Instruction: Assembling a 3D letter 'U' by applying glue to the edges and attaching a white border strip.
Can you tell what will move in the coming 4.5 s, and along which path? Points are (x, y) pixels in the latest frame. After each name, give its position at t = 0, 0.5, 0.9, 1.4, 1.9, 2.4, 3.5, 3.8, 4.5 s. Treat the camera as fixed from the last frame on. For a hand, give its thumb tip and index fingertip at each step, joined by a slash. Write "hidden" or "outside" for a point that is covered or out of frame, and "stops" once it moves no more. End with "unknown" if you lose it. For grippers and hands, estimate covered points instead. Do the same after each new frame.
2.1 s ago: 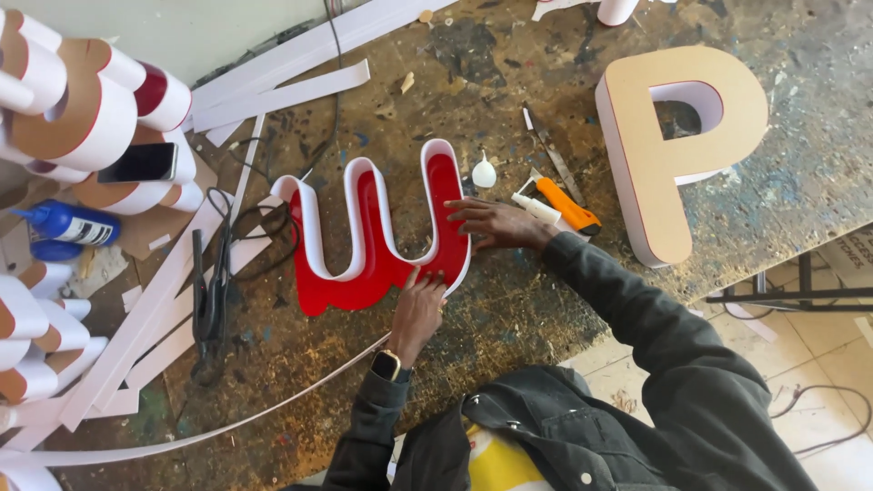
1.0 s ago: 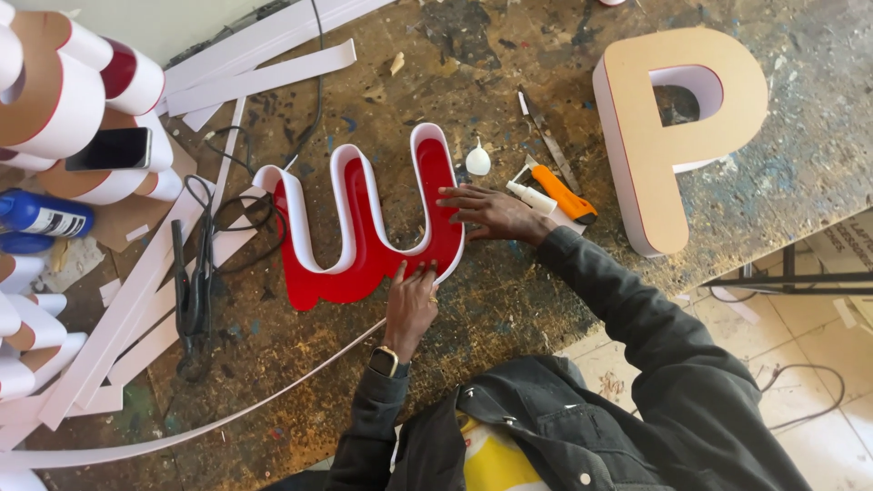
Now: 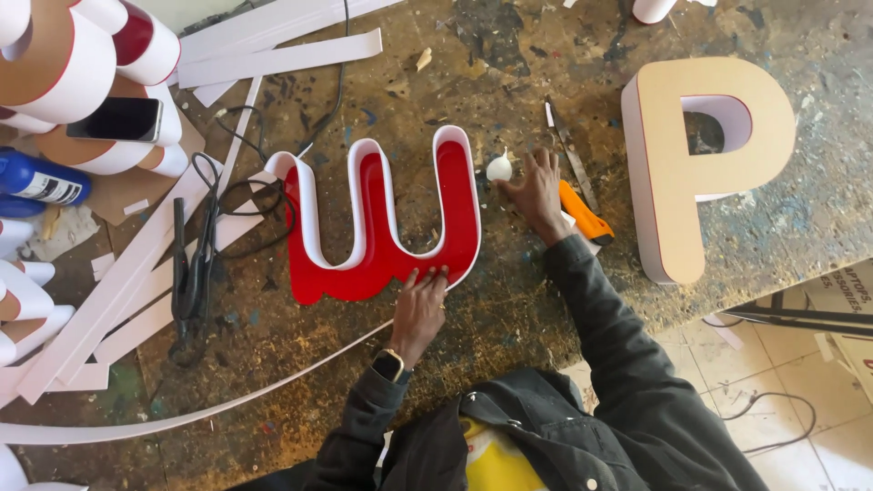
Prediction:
round white glue squeeze bottle: (499, 169) (506, 182) (466, 225) (457, 241) (462, 228) (462, 228) (503, 164) stops
small white spray bottle with thin nozzle: (552, 214) (552, 214) (552, 214) (552, 214) (552, 214) (552, 214) (496, 211) (456, 218) (556, 221)
right hand: (495, 184)/(518, 160) (491, 188)/(501, 180) (454, 237)/(467, 230) (447, 250)/(457, 241) (446, 241)/(459, 231) (446, 236)/(459, 223) (490, 229)/(481, 217) (435, 204)/(472, 225) (472, 231)/(483, 233)

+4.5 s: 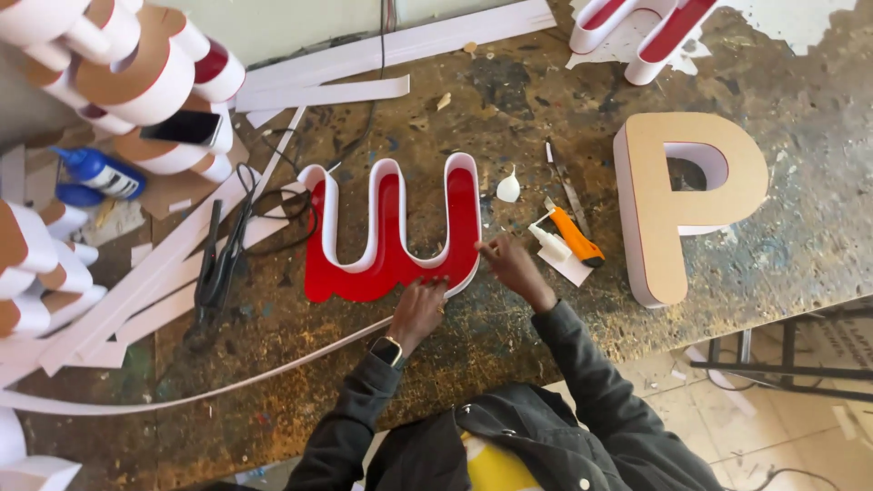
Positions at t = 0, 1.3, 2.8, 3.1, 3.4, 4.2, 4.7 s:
red acrylic letter with white border: (389, 240) (389, 242) (390, 278) (388, 276) (384, 274) stops
long white border strip: (344, 341) (339, 339) (364, 366) (363, 368) (364, 368) (359, 369) (352, 370)
left hand: (447, 301)/(449, 285) (444, 300)/(446, 285) (463, 315)/(460, 300) (463, 317)/(461, 293) (464, 317)/(461, 292) (459, 309)/(463, 293) (437, 320)/(443, 312)
right hand: (475, 248)/(486, 254) (467, 249)/(476, 255) (471, 242)/(470, 234) (471, 242)/(473, 234) (472, 262)/(470, 245) (476, 263)/(473, 240) (476, 264)/(478, 243)

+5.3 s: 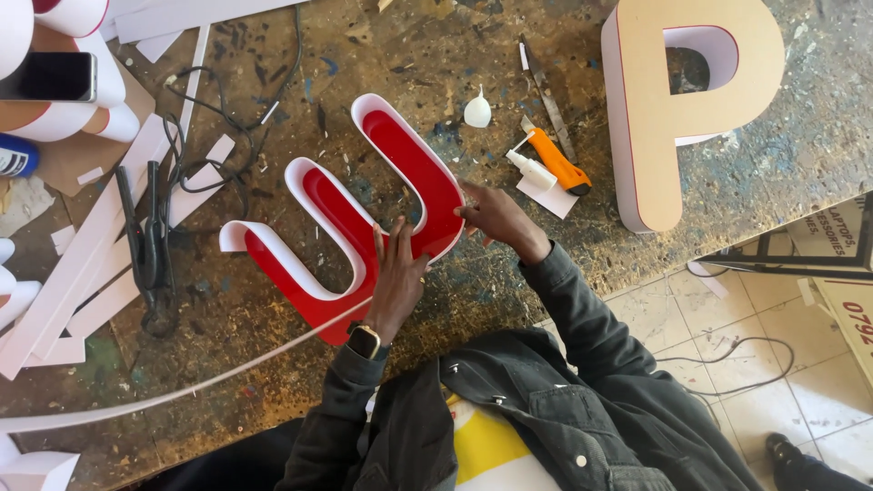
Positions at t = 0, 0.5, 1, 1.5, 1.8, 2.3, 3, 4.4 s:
long white border strip: (327, 325) (322, 308) (321, 309) (321, 309) (321, 308) (322, 307) (307, 311) (307, 317)
round white glue squeeze bottle: (477, 112) (477, 112) (477, 112) (477, 112) (477, 112) (477, 112) (490, 163) (447, 214)
right hand: (457, 212)/(454, 184) (456, 211)/(455, 184) (458, 213)/(457, 185) (457, 215)/(457, 184) (458, 213)/(459, 182) (476, 160)/(479, 162) (470, 169)/(484, 160) (436, 219)/(442, 208)

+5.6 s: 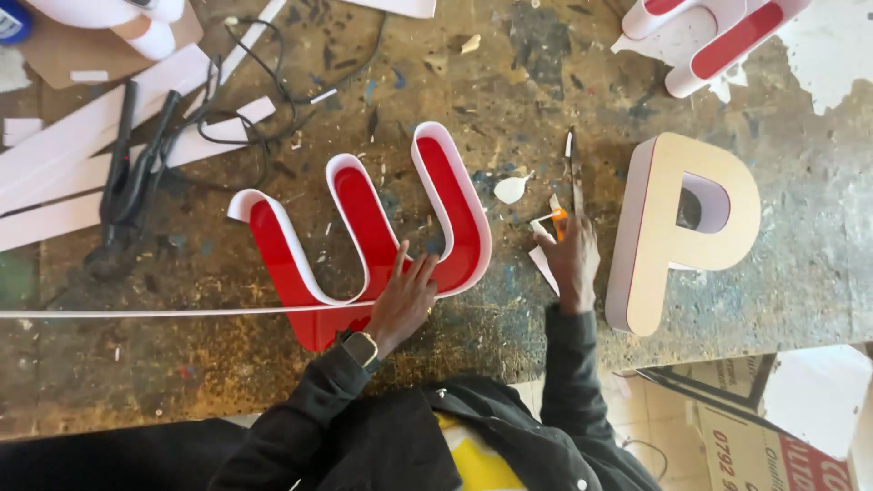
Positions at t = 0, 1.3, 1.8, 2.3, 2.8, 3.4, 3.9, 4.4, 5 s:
red acrylic letter with white border: (372, 235) (371, 237) (368, 232) (366, 229) (373, 231) (378, 236) (374, 253) (382, 255) (373, 252)
long white border strip: (314, 308) (300, 305) (304, 307) (306, 307) (288, 315) (270, 331) (257, 369) (279, 363) (271, 419)
small white spray bottle with thin nozzle: (543, 235) (486, 242) (532, 231) (541, 224) stops
left hand: (434, 296)/(426, 287) (433, 292)/(425, 285) (418, 292)/(423, 287) (417, 294)/(424, 283) (417, 305)/(419, 293) (419, 305)/(410, 295) (422, 309)/(414, 297) (367, 337)/(347, 321) (354, 340)/(338, 354)
right hand: (530, 234)/(557, 224) (461, 240)/(483, 270) (513, 227)/(520, 255) (481, 258)/(488, 250) (482, 260)/(477, 250) (485, 259)/(477, 251) (478, 237)/(469, 224) (487, 239)/(467, 225) (478, 239)/(470, 225)

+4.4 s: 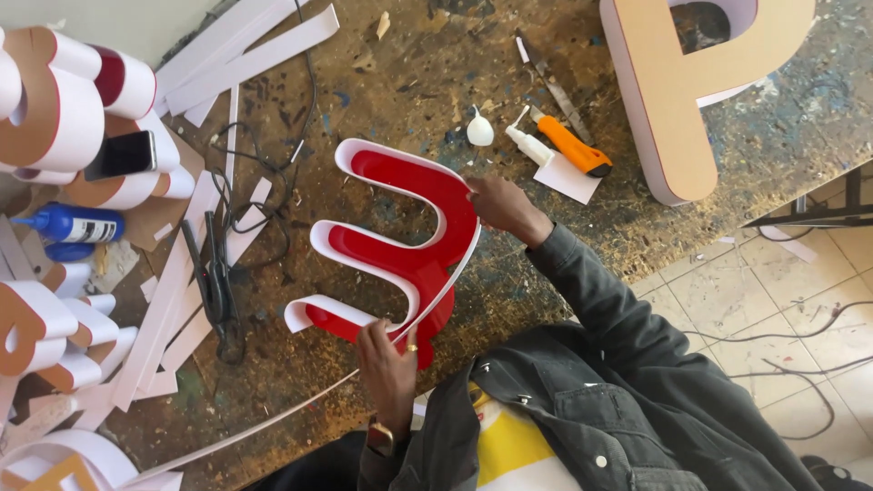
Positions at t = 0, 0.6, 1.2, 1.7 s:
red acrylic letter with white border: (389, 256) (383, 257) (384, 253) (373, 244)
long white border strip: (348, 378) (369, 423) (419, 292) (434, 266)
left hand: (414, 329)/(389, 323) (410, 336)/(401, 352) (415, 314)/(408, 310) (413, 283)/(421, 279)

